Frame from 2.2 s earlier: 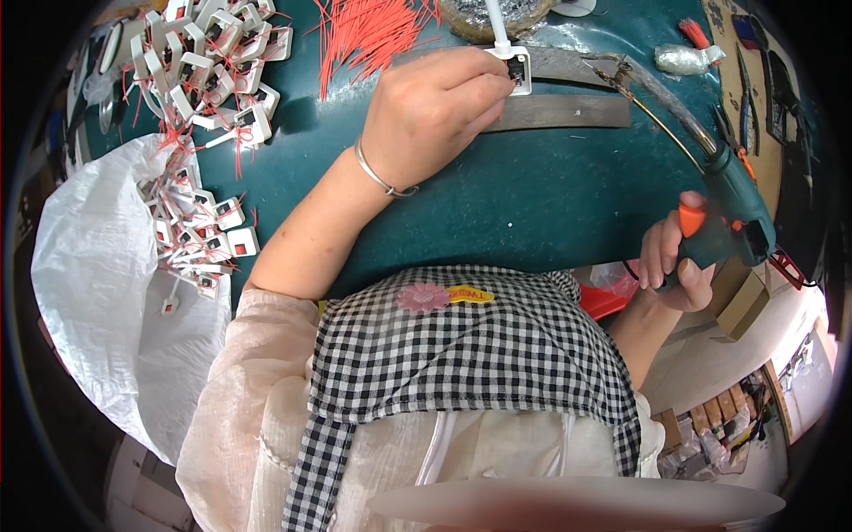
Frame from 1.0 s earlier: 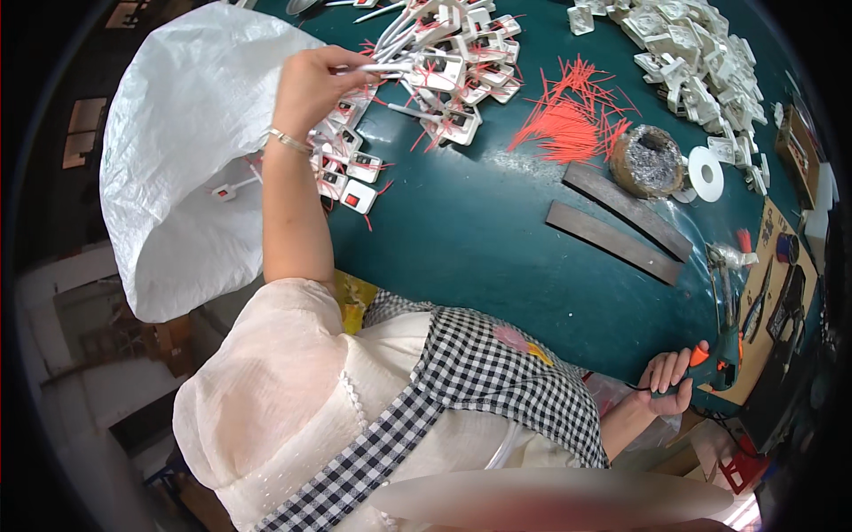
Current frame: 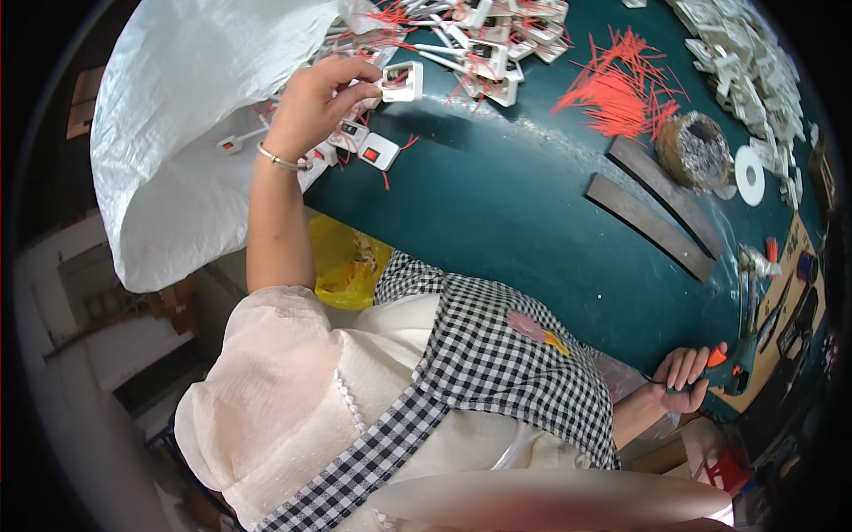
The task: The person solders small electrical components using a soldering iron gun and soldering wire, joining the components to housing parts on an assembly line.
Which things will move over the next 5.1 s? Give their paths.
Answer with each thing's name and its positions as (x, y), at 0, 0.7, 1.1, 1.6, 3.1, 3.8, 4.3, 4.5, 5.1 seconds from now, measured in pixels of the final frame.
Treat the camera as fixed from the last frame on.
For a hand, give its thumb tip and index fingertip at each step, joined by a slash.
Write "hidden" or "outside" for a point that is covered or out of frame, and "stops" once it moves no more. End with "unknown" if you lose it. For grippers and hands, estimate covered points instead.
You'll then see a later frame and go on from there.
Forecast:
green soldering gun with orange trigger: (739, 362) (735, 365) (739, 358) (739, 359) (724, 301) (727, 300) stops
white switch housing with stem: (401, 82) (649, 230) (641, 227) (651, 231) (657, 230) stops
left hand: (380, 96)/(382, 80) (670, 209)/(666, 203) (625, 214)/(648, 224) (637, 223)/(656, 227) (646, 242)/(646, 237) (644, 238)/(651, 220) (650, 236)/(643, 226) (649, 231)/(646, 221) (660, 224)/(650, 213)
right hand: (709, 381)/(726, 336) (703, 385)/(719, 336) (705, 385)/(722, 334) (703, 386)/(721, 336) (658, 306)/(700, 270) (661, 306)/(701, 268) (663, 301)/(703, 262) stops

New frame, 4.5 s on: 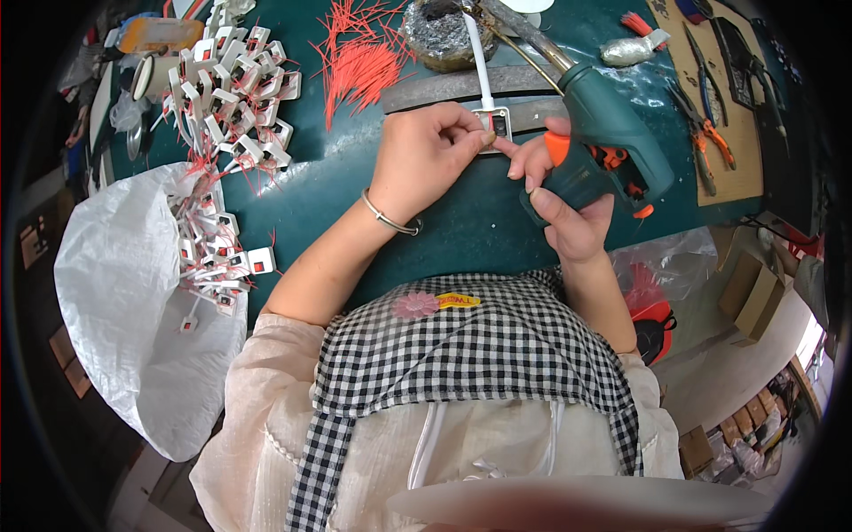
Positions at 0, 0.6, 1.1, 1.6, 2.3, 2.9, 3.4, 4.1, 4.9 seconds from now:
green soldering gun with orange trigger: (607, 117) (617, 113) (615, 116) (616, 120) (647, 130) (659, 128) (644, 121) stops
white switch housing with stem: (493, 126) (494, 120) (493, 120) (493, 114) (524, 148) (531, 161) (534, 188) (532, 184) (459, 89)
left hand: (488, 135)/(481, 129) (496, 119)/(483, 117) (498, 127)/(485, 125) (498, 128)/(484, 119) (515, 152)/(507, 161) (503, 167)/(519, 157) (515, 193)/(532, 184) (507, 181)/(512, 173) (472, 95)/(473, 87)
right hand: (536, 194)/(549, 115) (545, 187)/(560, 112) (542, 188)/(557, 116) (539, 190)/(558, 116) (534, 163)/(598, 110) (553, 157)/(602, 123) (544, 171)/(595, 119) (548, 171)/(601, 124) (533, 140)/(582, 107)

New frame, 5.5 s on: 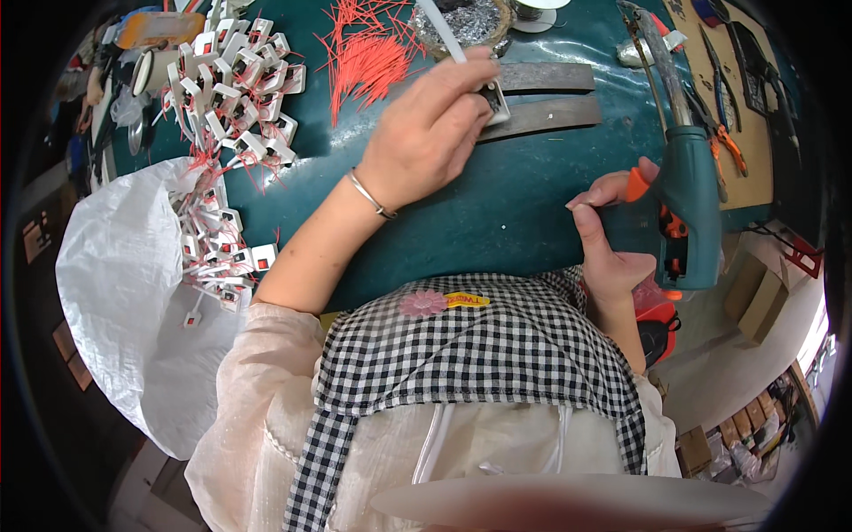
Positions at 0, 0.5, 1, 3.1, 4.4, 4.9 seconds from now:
green soldering gun with orange trigger: (688, 186) (680, 183) (693, 200) (651, 212) (690, 210) (705, 207)
white switch housing with stem: (491, 102) (490, 94) (499, 92) stops
left hand: (485, 109)/(484, 103) (486, 113)/(489, 106) (481, 125)/(497, 117) (500, 109)/(497, 105) stops
right hand: (578, 202)/(638, 152) (575, 214)/(629, 158) (597, 229)/(647, 172) (601, 267)/(611, 237) (641, 268)/(642, 197) (655, 265)/(659, 192)

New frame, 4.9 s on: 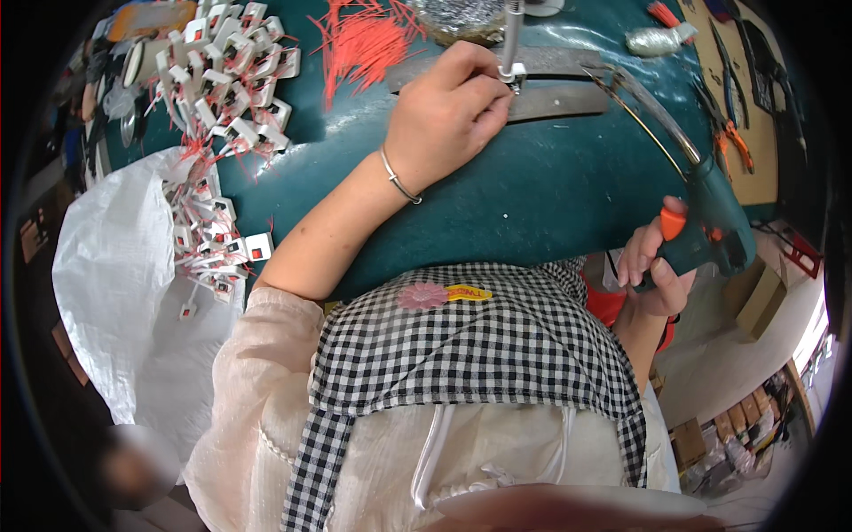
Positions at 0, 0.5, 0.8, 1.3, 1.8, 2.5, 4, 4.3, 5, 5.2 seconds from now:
green soldering gun with orange trigger: (715, 207) (720, 210) (718, 213) (709, 219) (682, 213) (665, 209) (667, 210) (665, 212) (683, 218) (693, 214)
left hand: (505, 98)/(505, 89) (375, 45)/(370, 39) (376, 57)/(368, 53) (402, 66)/(405, 58) (511, 96)/(506, 90) stops
right hand: (663, 263)/(668, 189) (670, 260)/(678, 190) (666, 265)/(676, 193) (660, 274)/(668, 199) (633, 272)/(639, 206) (608, 261)/(620, 219) (607, 259)/(620, 217) (605, 262)/(618, 224) (621, 268)/(634, 216) (634, 265)/(646, 201)

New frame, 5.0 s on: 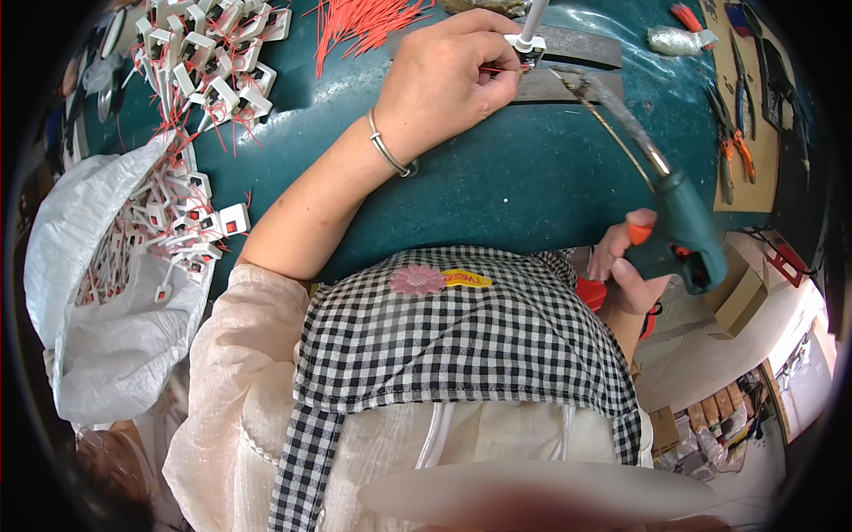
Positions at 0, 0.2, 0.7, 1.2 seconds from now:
green soldering gun with orange trigger: (684, 215) (695, 213) (688, 204) (706, 198)
right hand: (617, 260)/(633, 208) (632, 258)/(647, 194) (633, 256)/(642, 185) (659, 252)/(662, 179)

